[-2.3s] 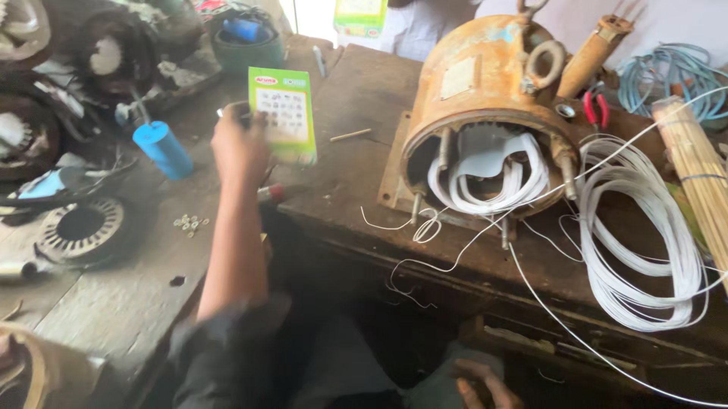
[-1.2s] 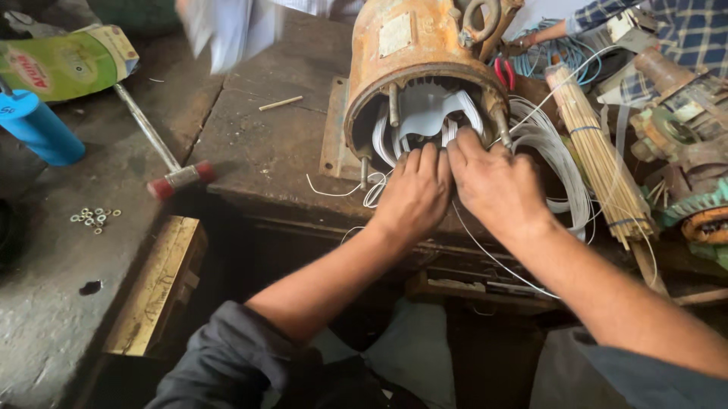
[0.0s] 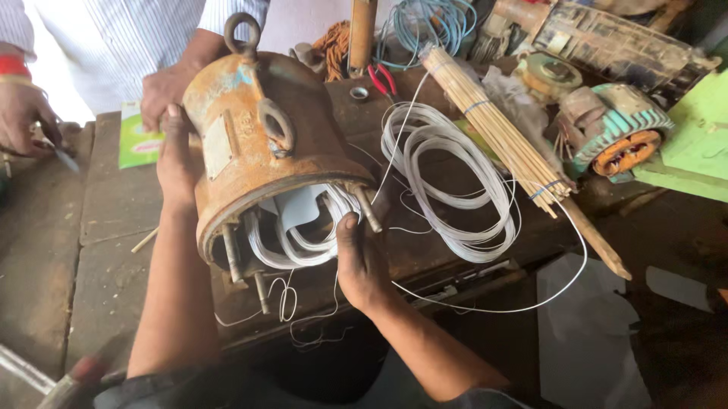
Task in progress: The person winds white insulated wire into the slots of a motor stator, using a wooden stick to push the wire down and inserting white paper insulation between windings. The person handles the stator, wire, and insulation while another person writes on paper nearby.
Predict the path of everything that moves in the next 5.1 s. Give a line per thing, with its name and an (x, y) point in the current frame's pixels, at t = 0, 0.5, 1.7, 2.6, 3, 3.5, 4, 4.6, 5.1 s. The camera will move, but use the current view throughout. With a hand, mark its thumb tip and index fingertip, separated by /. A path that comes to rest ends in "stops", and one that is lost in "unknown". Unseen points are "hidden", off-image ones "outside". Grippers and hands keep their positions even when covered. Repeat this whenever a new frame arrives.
rusty orange motor stator with white windings: (273, 153) (255, 155) (282, 160) (282, 160) (282, 160) (282, 160) (276, 158) (280, 164) (277, 151)
left hand: (169, 96)/(203, 95) (171, 187)/(177, 176) (218, 276)/(235, 226) (245, 282)/(272, 249) (243, 267)/(249, 243) (246, 264)/(243, 241) (248, 239)/(162, 213) (222, 227)/(180, 212) (235, 219)/(201, 192)
right hand: (352, 222)/(358, 183) (392, 104)/(396, 90) (313, 274)/(308, 246) (246, 293)/(271, 264) (246, 280)/(278, 250) (253, 271)/(270, 252) (280, 289)/(271, 258) (248, 257)/(254, 253) (262, 271)/(249, 239)

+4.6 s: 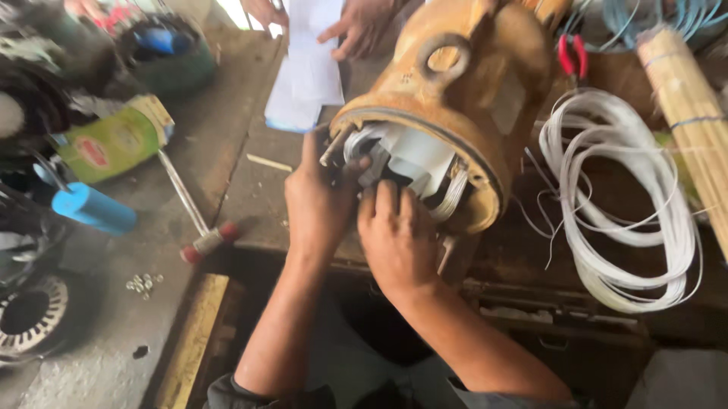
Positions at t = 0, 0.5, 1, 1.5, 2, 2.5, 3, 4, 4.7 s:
rusty orange motor stator with white windings: (438, 119) (441, 105) (445, 102) (446, 104) (425, 112) (448, 102) (440, 106) (434, 102) (434, 102)
left hand: (365, 162)/(335, 137) (379, 160)/(357, 124) (378, 148)/(340, 106) (361, 150)/(348, 116) (355, 164)/(326, 133) (340, 91)/(340, 88) (374, 116)/(342, 89) (463, 265)/(481, 218) (485, 229)/(487, 202)
right hand: (376, 199)/(382, 197) (386, 217)/(385, 182) (391, 229)/(394, 196) (388, 219)/(395, 198) (558, 224)/(580, 206) (584, 95)/(585, 87) (521, 166)/(538, 151) (507, 196)/(586, 144) (510, 160)/(550, 138)

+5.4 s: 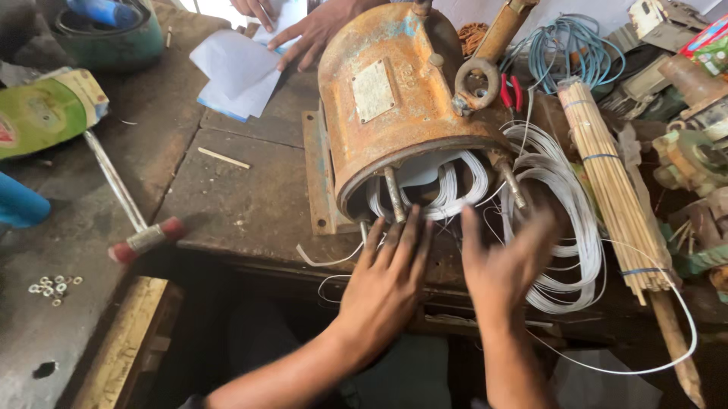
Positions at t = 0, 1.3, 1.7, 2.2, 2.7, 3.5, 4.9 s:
red-tipped mallet with metal handle: (144, 237) (144, 237) (144, 237) (144, 237) (144, 237) (154, 225) hidden
white insulation paper sheets: (419, 170) hidden hidden (377, 358) (226, 256) (196, 146) (196, 146)
left hand: (410, 280)/(422, 223) (397, 275)/(406, 256) (397, 270)/(402, 256) (357, 384)/(360, 316) (224, 293)/(200, 262) (131, 154)/(98, 136) unknown
right hand: (467, 207)/(529, 198) (430, 191)/(428, 185) (422, 178)/(416, 179) (426, 358)/(429, 343) (308, 353)/(305, 328) (379, 355)/(377, 341) (668, 319)/(688, 326)

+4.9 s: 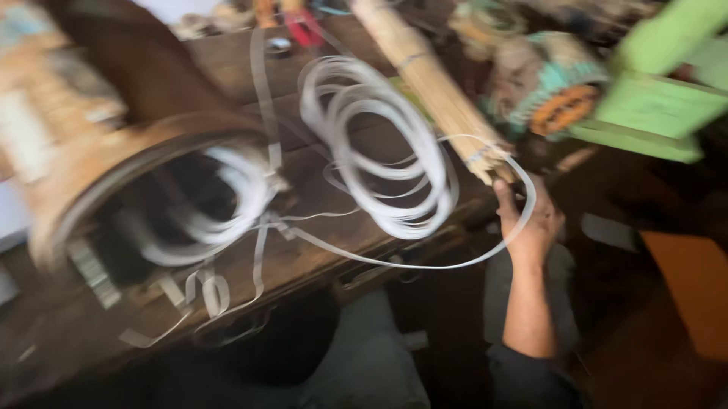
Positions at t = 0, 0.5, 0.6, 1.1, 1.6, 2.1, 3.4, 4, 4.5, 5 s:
long flat wooden stick: hidden hidden hidden (532, 379) (442, 350) (334, 288) (273, 335) (281, 332) (269, 305) (413, 232)

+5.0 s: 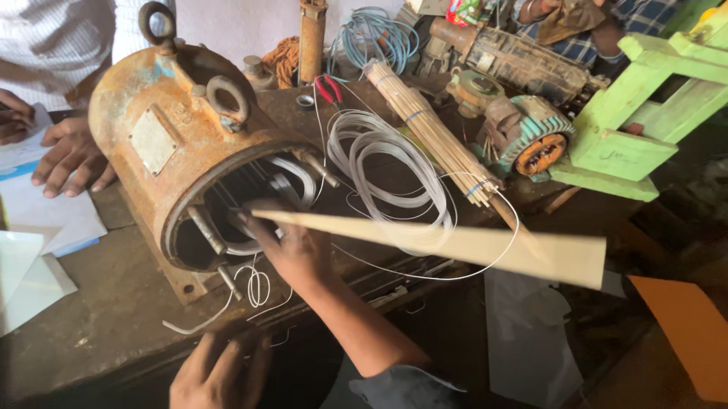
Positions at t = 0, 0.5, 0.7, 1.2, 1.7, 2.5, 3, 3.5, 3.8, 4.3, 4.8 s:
long flat wooden stick: (427, 241) (392, 288) (384, 273) (374, 258) (385, 261) hidden hidden hidden (350, 253) (331, 256) (366, 233)
left hand: (262, 339)/(257, 329) (283, 325)/(274, 311) (314, 280)/(286, 243) (314, 203)/(274, 166) (323, 222)/(297, 182) (324, 215)/(308, 188) unknown
right hand: (242, 212)/(249, 205) (334, 253)/(326, 257) (368, 264)/(376, 250) (327, 217)/(315, 215) (304, 199)/(294, 192) unknown

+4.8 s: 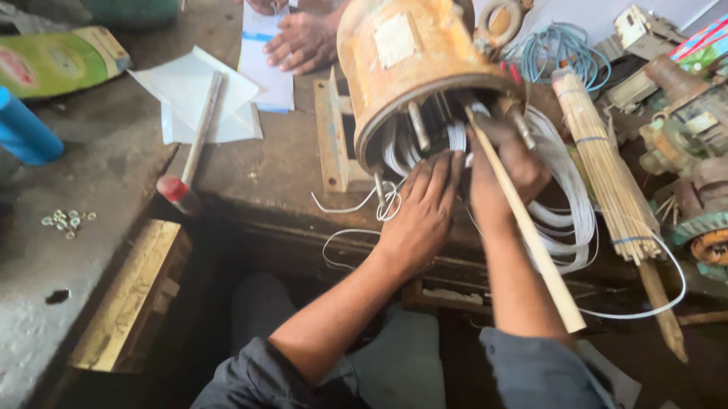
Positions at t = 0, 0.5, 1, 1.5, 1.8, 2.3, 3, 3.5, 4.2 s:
long flat wooden stick: (523, 216) (434, 218) (444, 226) (439, 239) (598, 217) (487, 233) (488, 239) outside hidden
left hand: (444, 210)/(452, 158) (443, 218)/(451, 172) (394, 311)/(405, 295) (366, 302)/(375, 289) (372, 308)/(380, 296) (398, 307)/(403, 297) (389, 311)/(396, 301) (346, 309)/(349, 308) (423, 235)/(441, 190)
right hand: (470, 132)/(472, 121) (455, 166)/(460, 151) (443, 193)/(444, 177) (440, 204)/(449, 192) (565, 179)/(544, 171) (475, 198)/(482, 193) (468, 192)/(475, 185) (714, 287)/(704, 290) (519, 177)/(545, 146)

